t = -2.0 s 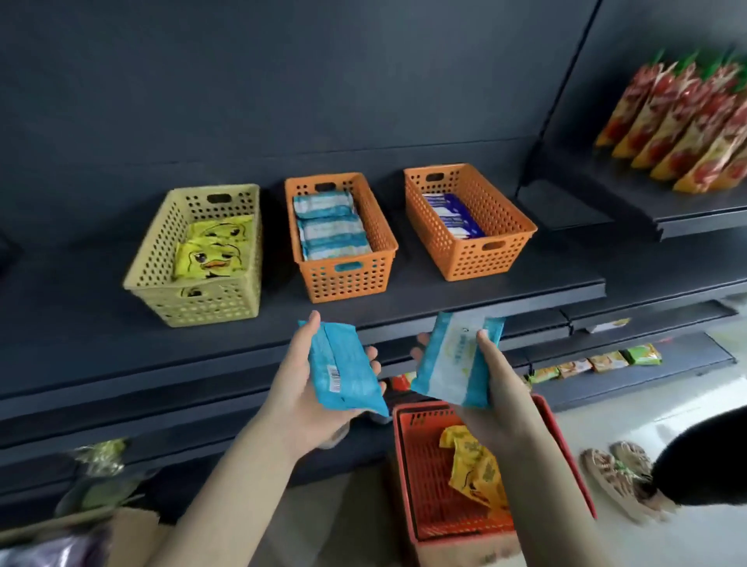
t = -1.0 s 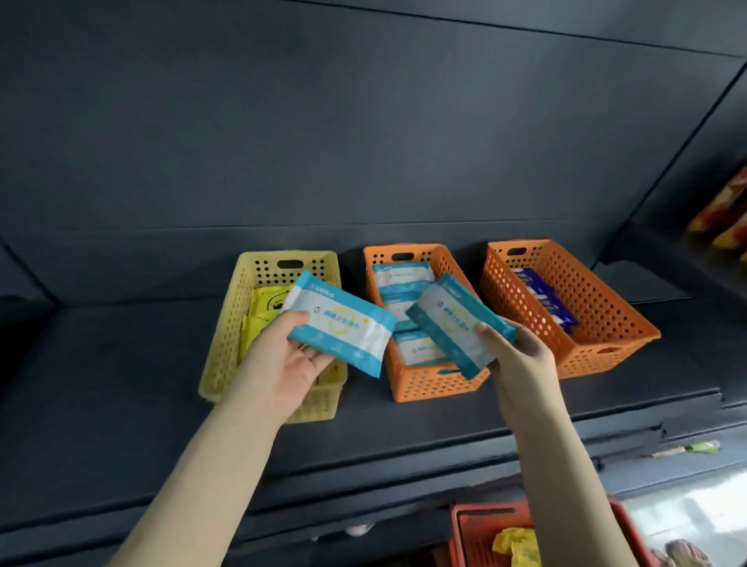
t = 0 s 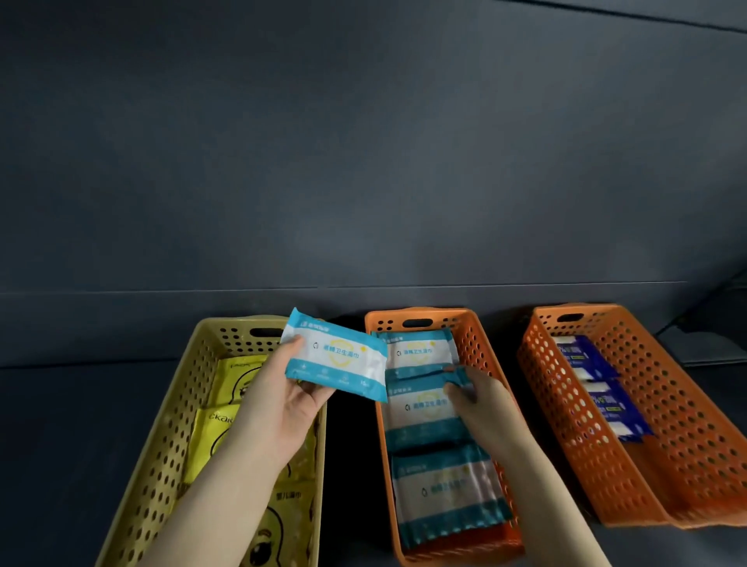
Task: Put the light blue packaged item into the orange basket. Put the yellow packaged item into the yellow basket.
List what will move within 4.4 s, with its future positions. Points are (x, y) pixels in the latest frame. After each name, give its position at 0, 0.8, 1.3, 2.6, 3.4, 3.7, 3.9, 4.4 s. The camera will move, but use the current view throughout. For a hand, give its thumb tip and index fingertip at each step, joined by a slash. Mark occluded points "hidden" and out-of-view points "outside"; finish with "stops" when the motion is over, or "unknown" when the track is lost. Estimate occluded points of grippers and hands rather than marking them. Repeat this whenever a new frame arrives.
light blue wipes pack: (336, 354) (365, 367) (456, 333) (422, 347) stops
left hand: (309, 334)/(318, 328) (323, 346)/(338, 339) (359, 356)/(365, 347) (387, 533)/(401, 484) outside outside outside outside
right hand: (447, 383)/(445, 376) (427, 368)/(414, 362) (477, 323)/(483, 317) outside/(577, 553) outside outside outside outside

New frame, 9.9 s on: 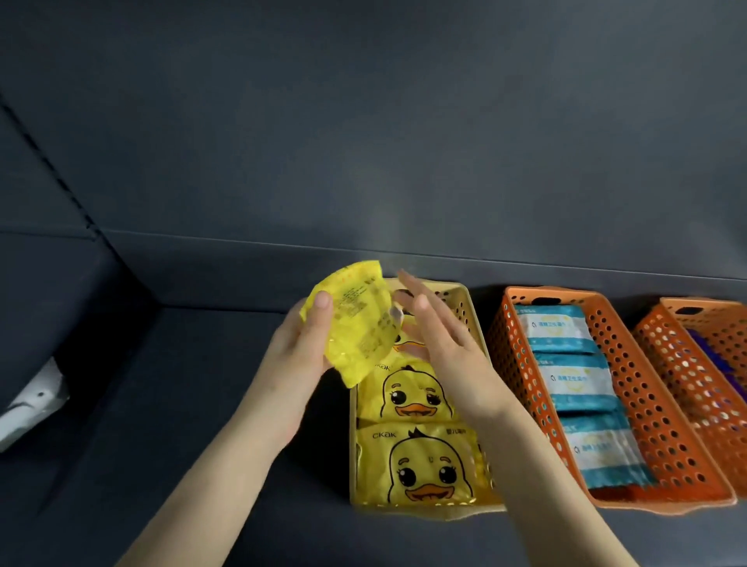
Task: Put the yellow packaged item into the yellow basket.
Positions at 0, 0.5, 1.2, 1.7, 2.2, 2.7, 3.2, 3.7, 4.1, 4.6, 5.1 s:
yellow duck wipes pack: (354, 320) (427, 353) (435, 335) (408, 391) (403, 393) (403, 386) stops
left hand: (331, 286)/(349, 289) (357, 312)/(362, 291) (363, 336)/(359, 309) (357, 322)/(359, 302) (356, 326)/(357, 303) (361, 329)/(360, 304) (360, 330)/(358, 305) (382, 351)/(364, 311) outside/(613, 540) outside outside
right hand: (416, 298)/(399, 270) (471, 331)/(460, 328) (448, 296)/(443, 284) (420, 380)/(381, 341) (399, 375)/(389, 332) (381, 389)/(394, 335) (393, 388)/(403, 342) (555, 411)/(542, 381) outside outside outside

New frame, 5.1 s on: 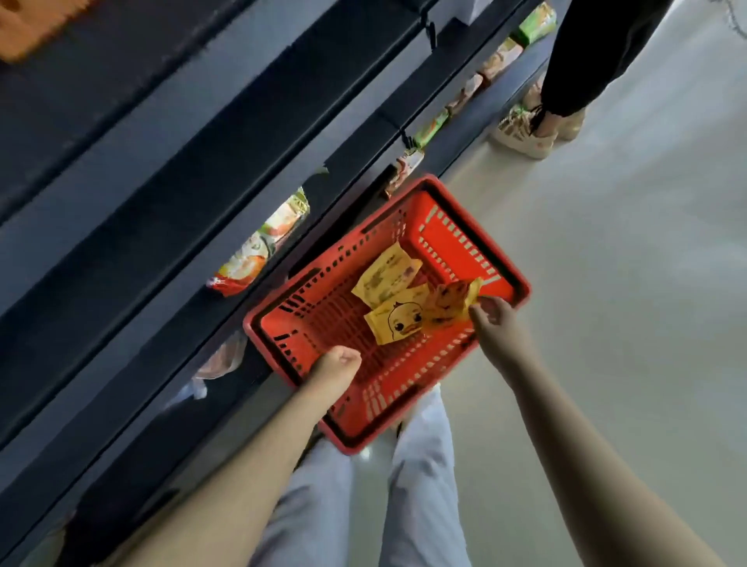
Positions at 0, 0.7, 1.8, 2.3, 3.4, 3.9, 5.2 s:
yellow duck wipes pack: (453, 300) (453, 295) (493, 262) hidden hidden outside outside
yellow duck wipes pack: (399, 316) (401, 315) (360, 326) outside hidden hidden hidden
left hand: (358, 358)/(363, 357) (383, 313)/(367, 317) (285, 302)/(300, 307) unknown
right hand: (469, 303)/(471, 301) (449, 284)/(472, 269) (532, 233)/(499, 234) unknown

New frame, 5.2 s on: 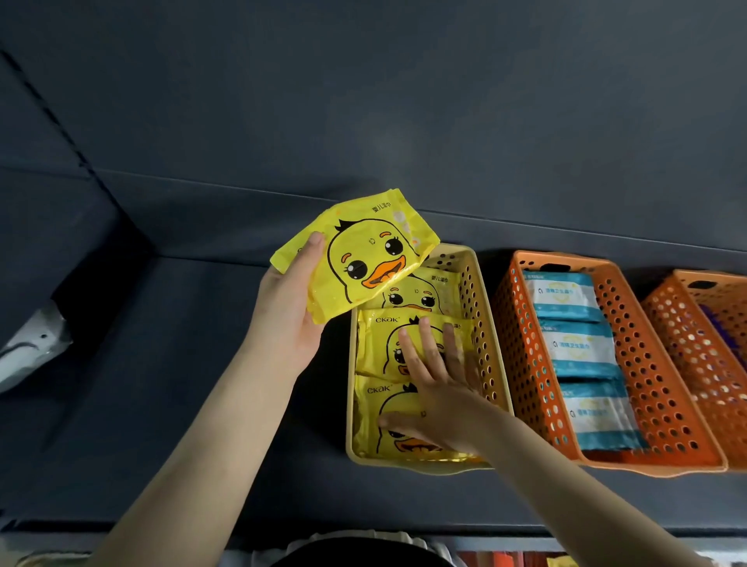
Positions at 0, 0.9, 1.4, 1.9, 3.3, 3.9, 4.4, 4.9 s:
yellow duck wipes pack: (357, 254) (360, 258) (415, 287) (427, 277) (415, 290) stops
left hand: (321, 237)/(326, 230) (303, 220)/(323, 228) (374, 225)/(371, 266) (375, 227)/(373, 259) (386, 271)/(361, 234) outside outside outside
right hand: (375, 421)/(402, 326) (416, 294)/(406, 292) (479, 251)/(471, 286) (491, 234)/(490, 275) (483, 301)/(479, 282) outside outside outside

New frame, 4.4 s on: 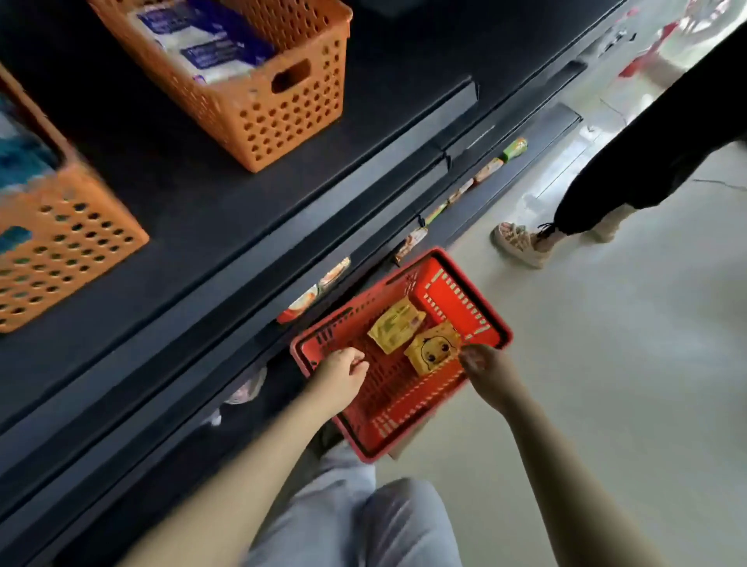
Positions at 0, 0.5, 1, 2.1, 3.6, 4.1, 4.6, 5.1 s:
yellow duck wipes pack: (396, 325) (396, 325) (397, 323) (354, 323) hidden outside outside outside
yellow duck wipes pack: (434, 348) (434, 348) (427, 357) (440, 286) hidden hidden outside outside
left hand: (366, 362)/(362, 356) (392, 335)/(374, 341) (385, 328)/(381, 334) (311, 321)/(351, 304) unknown
right hand: (460, 357)/(461, 355) (438, 333)/(438, 322) (428, 343)/(429, 329) (471, 236)/(454, 255) unknown

